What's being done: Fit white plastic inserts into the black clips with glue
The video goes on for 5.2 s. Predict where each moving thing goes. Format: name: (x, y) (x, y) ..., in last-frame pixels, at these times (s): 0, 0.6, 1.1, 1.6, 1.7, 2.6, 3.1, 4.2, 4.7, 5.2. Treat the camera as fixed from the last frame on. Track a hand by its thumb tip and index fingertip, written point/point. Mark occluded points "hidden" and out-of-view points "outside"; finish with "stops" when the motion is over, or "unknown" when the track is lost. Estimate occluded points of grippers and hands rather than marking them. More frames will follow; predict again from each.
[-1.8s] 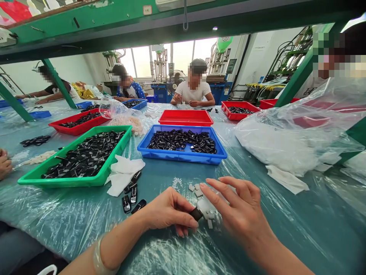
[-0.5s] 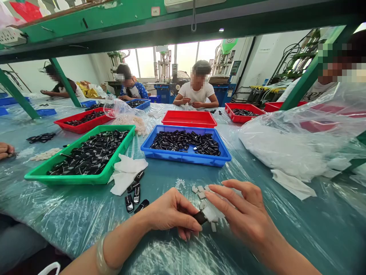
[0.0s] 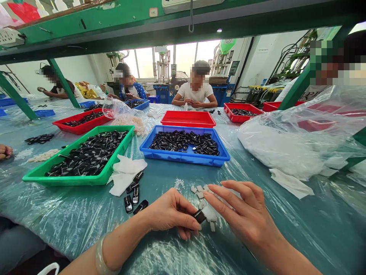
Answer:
black plastic clip: (199, 217) (203, 220) (202, 219) (202, 220) (203, 221) (203, 220) (203, 221) (190, 192) (188, 188) (188, 189)
small translucent glue bottle: (212, 212) (212, 210) (214, 211) (214, 211) (214, 211) (215, 211) (214, 211) (231, 179) (233, 181) (231, 183)
left hand: (203, 228)/(202, 230) (208, 233)/(205, 234) (207, 232)/(204, 233) (208, 235)/(204, 232) (208, 237)/(204, 234) (207, 235)/(204, 235) (208, 236)/(207, 236) (200, 202)/(198, 199) (195, 196)/(194, 194) (191, 193)/(194, 191)
right hand: (223, 203)/(206, 196) (223, 198)/(208, 193) (222, 197)/(208, 196) (223, 200)/(209, 197) (223, 200)/(208, 196) (223, 199)/(209, 196) (225, 201)/(208, 195) (221, 182)/(223, 176) (222, 182)/(226, 177) (229, 184)/(232, 183)

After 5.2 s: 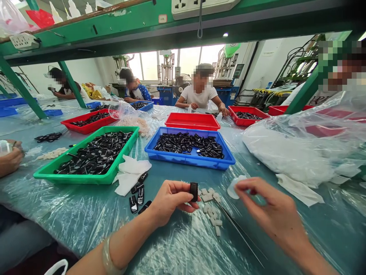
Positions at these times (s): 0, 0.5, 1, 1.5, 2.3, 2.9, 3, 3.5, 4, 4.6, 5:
black plastic clip: (194, 192) (194, 192) (199, 199) (202, 209) (202, 214) (202, 214) (202, 214) (195, 191) (181, 179) (191, 192) (203, 208)
white plastic insert: hidden hidden hidden (215, 205) (208, 211) (205, 208) hidden hidden hidden hidden hidden
left hand: (197, 196)/(200, 194) (198, 195)/(201, 194) (207, 209)/(207, 202) (208, 219)/(211, 209) (211, 225)/(216, 224) (209, 222)/(212, 226) (209, 222)/(211, 226) (202, 198)/(202, 201) (187, 177)/(188, 182) (193, 191)/(198, 195) (209, 214)/(212, 215)
right hand: (236, 188)/(238, 187) (225, 217)/(225, 232) (223, 216)/(222, 229) (218, 205)/(217, 213) (217, 217)/(203, 215) (214, 214)/(201, 216) (213, 213)/(201, 217) (208, 208)/(199, 191) (192, 195)/(186, 199) (204, 196)/(204, 203) (212, 197)/(210, 199)

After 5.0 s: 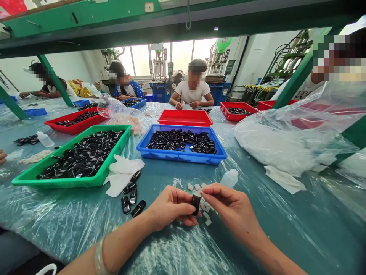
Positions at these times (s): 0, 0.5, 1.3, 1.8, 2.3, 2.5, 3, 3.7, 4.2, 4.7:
black plastic clip: (196, 204) (198, 210) (196, 209) (195, 209) (192, 196) (189, 192) (145, 155) (132, 190) stops
black plastic clip: (136, 176) (136, 176) (136, 176) (136, 176) (136, 176) (136, 176) hidden hidden (142, 174) (181, 183)
white plastic insert: (197, 193) (199, 201) (198, 201) (196, 202) (193, 186) (190, 182) hidden hidden hidden hidden
left hand: (200, 210)/(204, 210) (204, 219)/(206, 221) (200, 218)/(204, 220) (198, 218)/(203, 221) (198, 207)/(203, 198) (195, 202)/(200, 192) (153, 161)/(150, 157) (138, 163)/(136, 163) (144, 171)/(142, 167) (184, 189)/(179, 183)
right hand: (203, 193)/(202, 195) (203, 201)/(200, 204) (202, 205)/(197, 206) (201, 206)/(195, 208) (202, 205)/(200, 184) (200, 206)/(198, 186) (197, 208)/(194, 191) (197, 210)/(193, 194) (197, 209)/(192, 196) (198, 208)/(193, 189)

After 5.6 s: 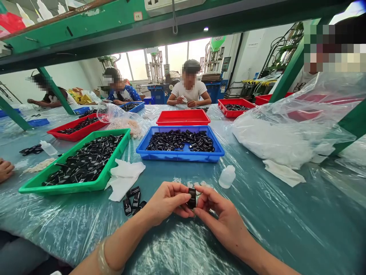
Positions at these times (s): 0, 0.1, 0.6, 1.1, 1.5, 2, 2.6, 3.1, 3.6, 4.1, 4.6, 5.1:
black plastic clip: (192, 199) (192, 199) (190, 199) (194, 209) (194, 214) (194, 216) (193, 213) (190, 207) (195, 207) (199, 212) stops
metal tweezers: hidden hidden (217, 204) (219, 176) (238, 186) (235, 191) (250, 221) (253, 194) (238, 181) (222, 182) (219, 185) (219, 185)
left hand: (196, 195)/(194, 199) (196, 194)/(193, 199) (195, 196)/(192, 199) (196, 207)/(197, 208) (196, 210)/(198, 212) (194, 213)/(199, 215) (193, 208)/(200, 213) (192, 206)/(197, 207) (199, 214)/(203, 208) (199, 226)/(204, 210) stops
right hand: (198, 205)/(191, 188) (199, 202)/(192, 188) (235, 215)/(233, 223) (217, 193)/(213, 188) (215, 194)/(214, 190) (212, 200)/(210, 196) (217, 213)/(215, 211) (221, 196)/(223, 192) (220, 183)/(217, 183) (209, 187)/(211, 187) (206, 191)/(208, 190) (207, 192)/(208, 191)

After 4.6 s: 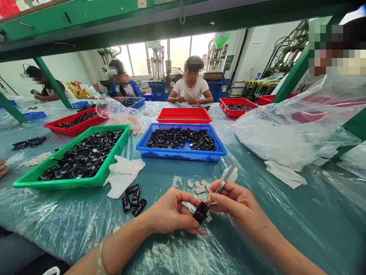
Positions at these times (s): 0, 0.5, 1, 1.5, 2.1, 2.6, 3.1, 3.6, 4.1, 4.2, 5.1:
black plastic clip: (201, 213) (201, 213) (201, 213) (201, 214) (200, 213) (200, 211) (200, 210) (199, 210) (200, 209) (200, 209) (196, 199)
metal tweezers: (222, 185) (222, 185) (223, 185) (220, 198) hidden hidden (229, 215) stops
white plastic insert: hidden hidden hidden hidden hidden (213, 199) (205, 207) (203, 205) hidden hidden hidden
left hand: (200, 227)/(205, 211) (198, 227)/(205, 211) (201, 227)/(205, 211) (206, 227)/(206, 215) (205, 226)/(207, 214) (206, 224)/(207, 210) (206, 221)/(209, 210) (208, 222)/(212, 210) (209, 222)/(212, 213) (210, 221)/(211, 212) (202, 209)/(203, 201)
right hand: (209, 191)/(210, 190) (209, 192)/(210, 191) (209, 190)/(210, 190) (232, 208)/(232, 218) (211, 207)/(200, 214) (216, 201)/(215, 205) (215, 210)/(207, 214) (212, 210)/(203, 213) (208, 211)/(200, 213) (209, 210)/(200, 212) (220, 179)/(220, 170)

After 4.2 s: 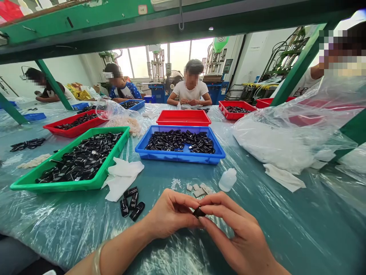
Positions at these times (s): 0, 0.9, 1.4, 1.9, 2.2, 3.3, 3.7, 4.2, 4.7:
black plastic clip: (198, 212) (194, 203) (199, 213) (201, 216) (201, 217) (202, 221) stops
small translucent glue bottle: (228, 180) (225, 179) (216, 197) (213, 201) (214, 201) (214, 206) stops
left hand: (208, 225)/(209, 215) (200, 213)/(201, 204) (204, 224)/(206, 218) (204, 229)/(208, 224) (204, 228)/(208, 224) (205, 233)/(208, 230) stops
right hand: (207, 214)/(198, 216) (219, 182)/(219, 173) (232, 190)/(210, 183) (223, 190)/(209, 187) (225, 191)/(209, 189) (225, 198)/(210, 192) (224, 195)/(209, 192) (225, 197)/(211, 193) (227, 200)/(211, 195)

